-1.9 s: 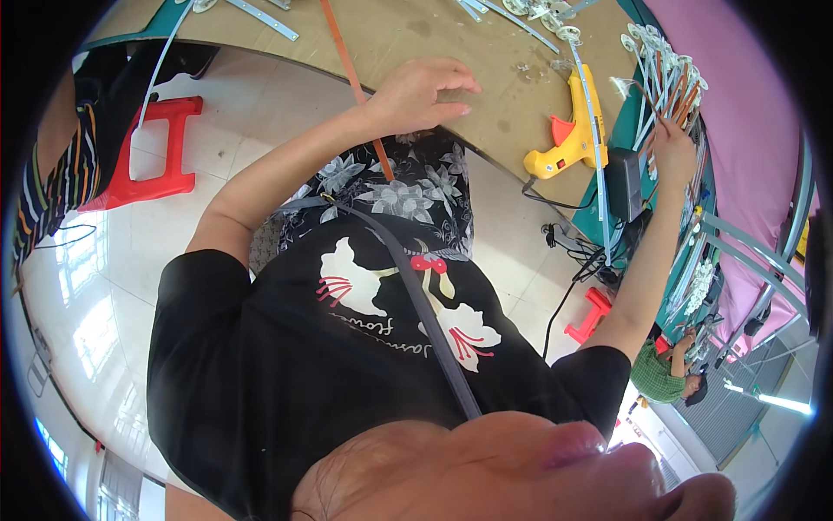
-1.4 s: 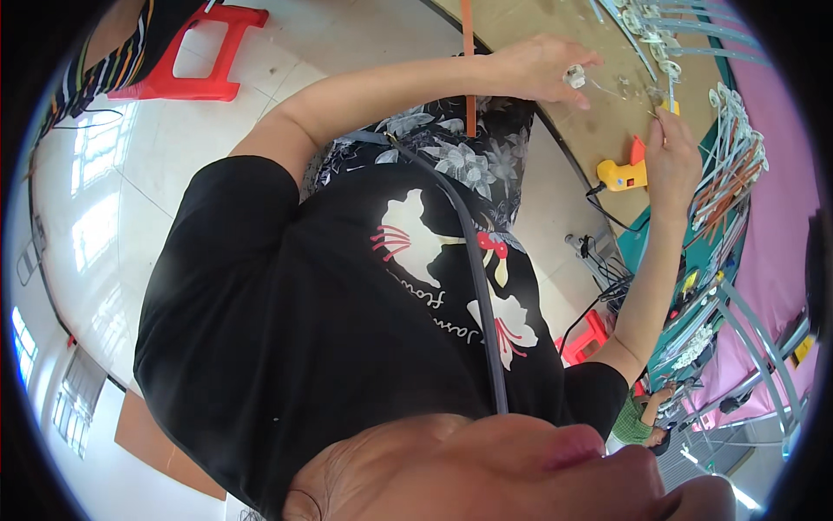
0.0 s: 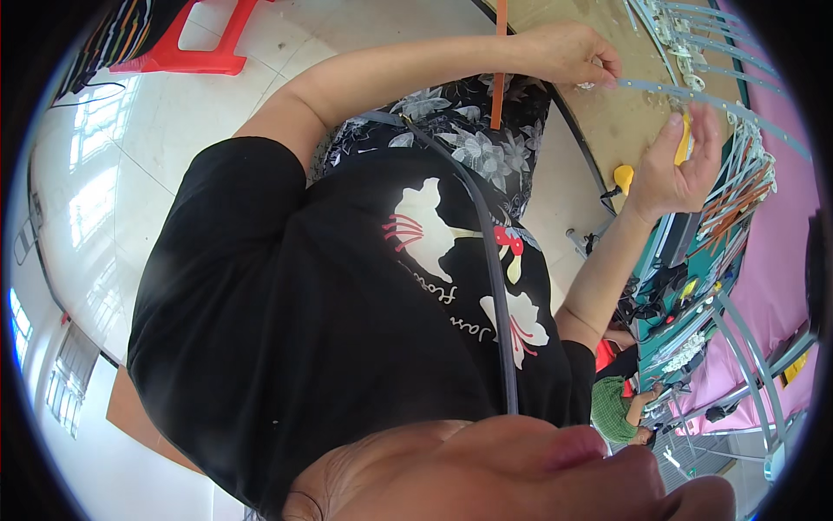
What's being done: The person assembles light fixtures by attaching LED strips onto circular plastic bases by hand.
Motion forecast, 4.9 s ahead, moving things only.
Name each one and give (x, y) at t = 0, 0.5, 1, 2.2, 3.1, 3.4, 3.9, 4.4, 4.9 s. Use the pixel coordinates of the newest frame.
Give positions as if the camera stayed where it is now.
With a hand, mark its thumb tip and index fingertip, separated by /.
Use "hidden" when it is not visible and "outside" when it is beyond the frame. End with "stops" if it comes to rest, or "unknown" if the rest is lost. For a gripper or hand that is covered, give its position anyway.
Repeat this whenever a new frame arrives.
LED strip with round white base: (709, 100) (712, 141) (713, 144) (710, 143) (711, 141) (710, 143) (709, 144) (709, 151) (707, 142)
left hand: (610, 85)/(610, 78) (580, 83)/(611, 72) (591, 87)/(625, 79) (597, 90)/(600, 84) (595, 90)/(597, 84) (593, 90)/(592, 81) (593, 95)/(593, 82) (595, 97)/(598, 85) (605, 88)/(604, 76)
right hand: (675, 114)/(709, 112) (669, 104)/(666, 98) (661, 100)/(657, 95) (646, 104)/(645, 98) (644, 104)/(643, 98) (641, 104)/(639, 97) (634, 100)/(634, 96) (635, 102)/(633, 98) (625, 97)/(625, 94)

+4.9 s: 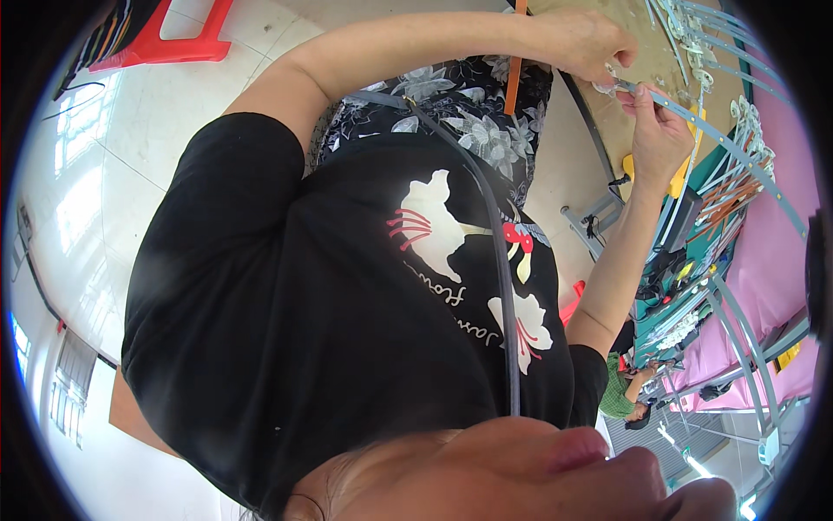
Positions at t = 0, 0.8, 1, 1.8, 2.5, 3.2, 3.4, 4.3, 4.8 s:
LED strip with round white base: (718, 138) (721, 132) (721, 138) (714, 152) (753, 150) (769, 107) (766, 105) (724, 110) (724, 110)
left hand: (619, 76)/(617, 63) (686, 119)/(679, 101) (686, 123)/(678, 104) (663, 122)/(663, 104) (665, 113)/(686, 96) (591, 118)/(604, 112) (585, 116)/(598, 111) (585, 125)/(597, 121) (592, 129)/(602, 124)
right hand: (638, 86)/(637, 82) (622, 83)/(625, 81) (621, 83)/(624, 81) (621, 86)/(626, 86) (669, 88)/(669, 83) (702, 66)/(704, 71) (696, 62)/(696, 64) (732, 172)/(730, 169) (721, 171)/(724, 177)

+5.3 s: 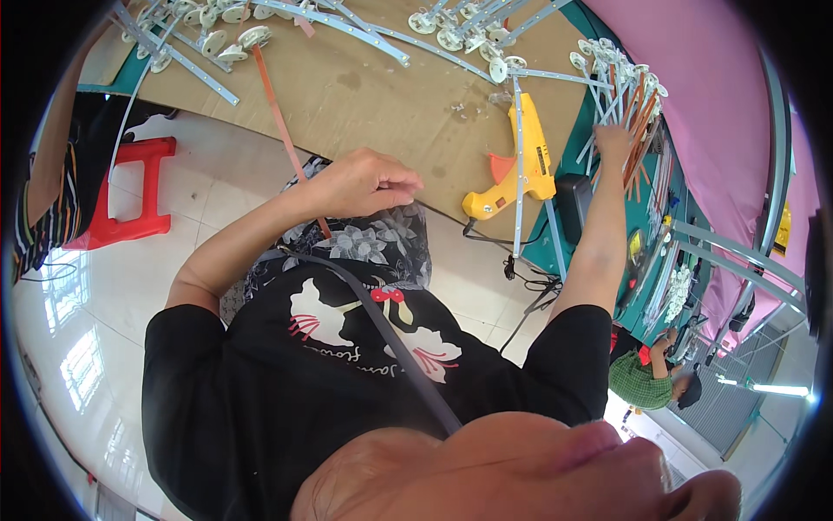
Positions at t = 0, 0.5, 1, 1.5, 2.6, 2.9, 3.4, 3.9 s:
LED strip with round white base: hidden hidden (624, 125) (505, 117) (525, 102) (517, 97) (512, 103) (514, 96)
right hand: (599, 128)/(603, 130) (600, 113)/(602, 109) (627, 147)/(626, 140) (535, 123)/(528, 111) (487, 111)/(517, 105) (471, 109)/(531, 97) (475, 111)/(576, 103) (462, 113)/(566, 102)

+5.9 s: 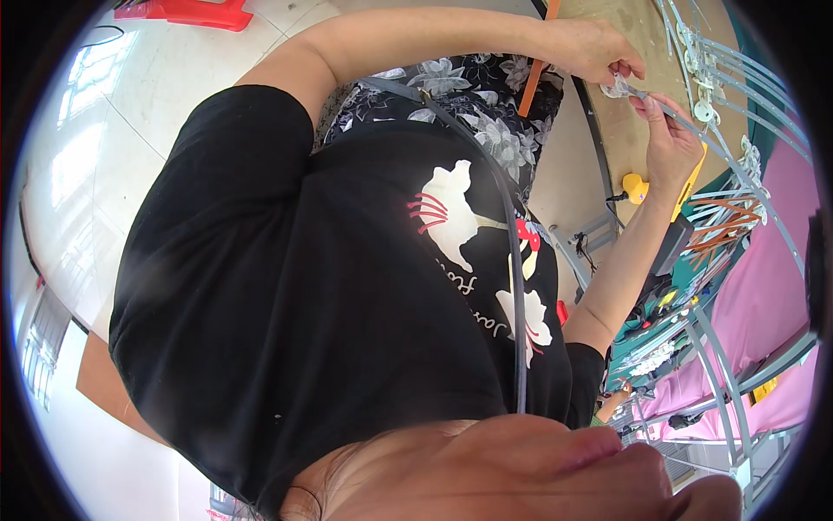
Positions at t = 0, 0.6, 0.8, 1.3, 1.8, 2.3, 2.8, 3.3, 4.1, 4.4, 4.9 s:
LED strip with round white base: (726, 156) (727, 147) (728, 145) (728, 142) (725, 139) (730, 141) (736, 161) (740, 162) (765, 150) (763, 169) (765, 146)
left hand: (611, 81)/(638, 75) (611, 82)/(637, 75) (613, 83)/(639, 75) (615, 84)/(638, 77) (612, 86)/(637, 78) (627, 83)/(648, 74) (687, 125)/(698, 126) (689, 128)/(699, 128) (614, 116)/(624, 115) (613, 120)/(625, 120) (638, 120)/(652, 118)
right hand: (649, 99)/(649, 90) (648, 94)/(647, 87) (650, 94)/(650, 86) (637, 94)/(640, 85) (636, 92)/(638, 85) (635, 89)/(637, 84) (635, 94)/(650, 84) (635, 94)/(641, 85) (697, 103)/(695, 102) (697, 106)/(698, 105) (706, 129)/(709, 126)

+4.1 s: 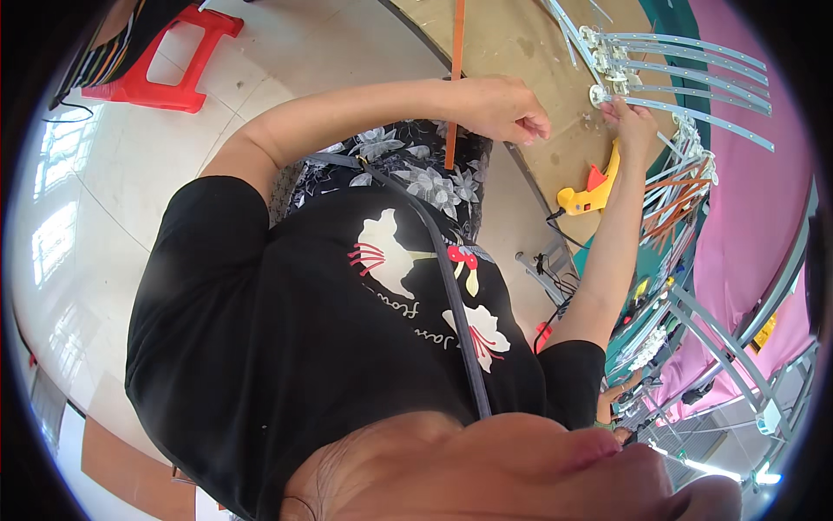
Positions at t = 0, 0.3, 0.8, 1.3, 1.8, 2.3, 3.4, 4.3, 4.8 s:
LED strip with round white base: (690, 113) (691, 131) (678, 103) stops
LED strip with round white base: hidden hidden hidden hidden hidden (684, 190) (701, 247) (619, 182) (663, 156)
left hand: (528, 139)/(538, 135) (528, 142)/(541, 138) (550, 135)/(564, 128) (549, 136)/(561, 131) (543, 146)/(553, 140) (535, 144)/(545, 138) (566, 150)/(589, 132) (536, 111)/(554, 96) (539, 109)/(552, 100)
right hand: (615, 96)/(614, 95) (615, 99)/(616, 97) (627, 118)/(631, 113) (656, 129)/(653, 128) (658, 178)/(656, 190) (664, 187)/(659, 192) (690, 295)/(685, 278) (647, 235)/(635, 213) (669, 184)/(678, 158)

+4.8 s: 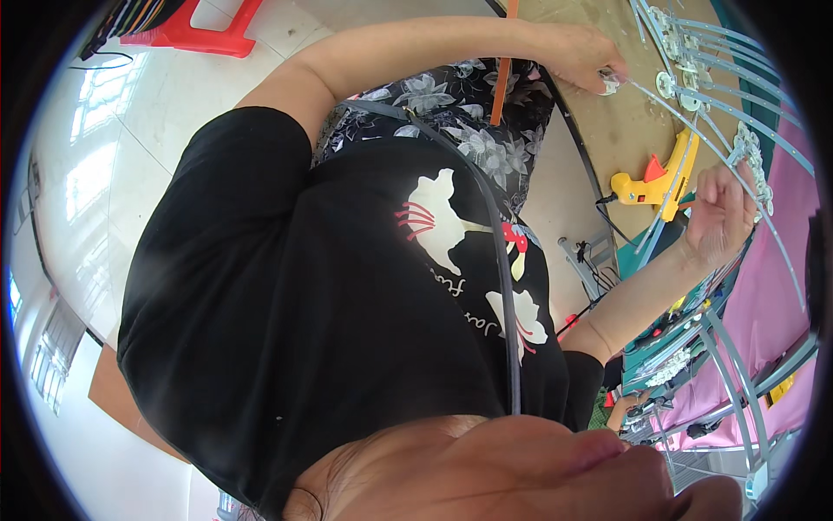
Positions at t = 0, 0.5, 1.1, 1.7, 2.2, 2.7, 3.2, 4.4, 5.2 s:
LED strip with round white base: (729, 163) (717, 163) (716, 177) (709, 175) (707, 174) (711, 163) (713, 158) (716, 142) (712, 154)
left hand: (605, 86)/(619, 79) (602, 97)/(613, 81) (599, 110)/(613, 85) (584, 99)/(606, 94) (590, 98)/(601, 92) (594, 89)/(600, 85) (593, 89)/(597, 90) (591, 88)/(595, 89) (657, 128)/(654, 119)
right hand: (732, 194)/(745, 169) (675, 113)/(667, 105) (670, 132)/(666, 123) (654, 123)/(651, 118) (645, 117)/(645, 113) (644, 111)/(643, 107) (643, 108)/(642, 104) (622, 100)/(621, 98) (613, 104)/(616, 98)

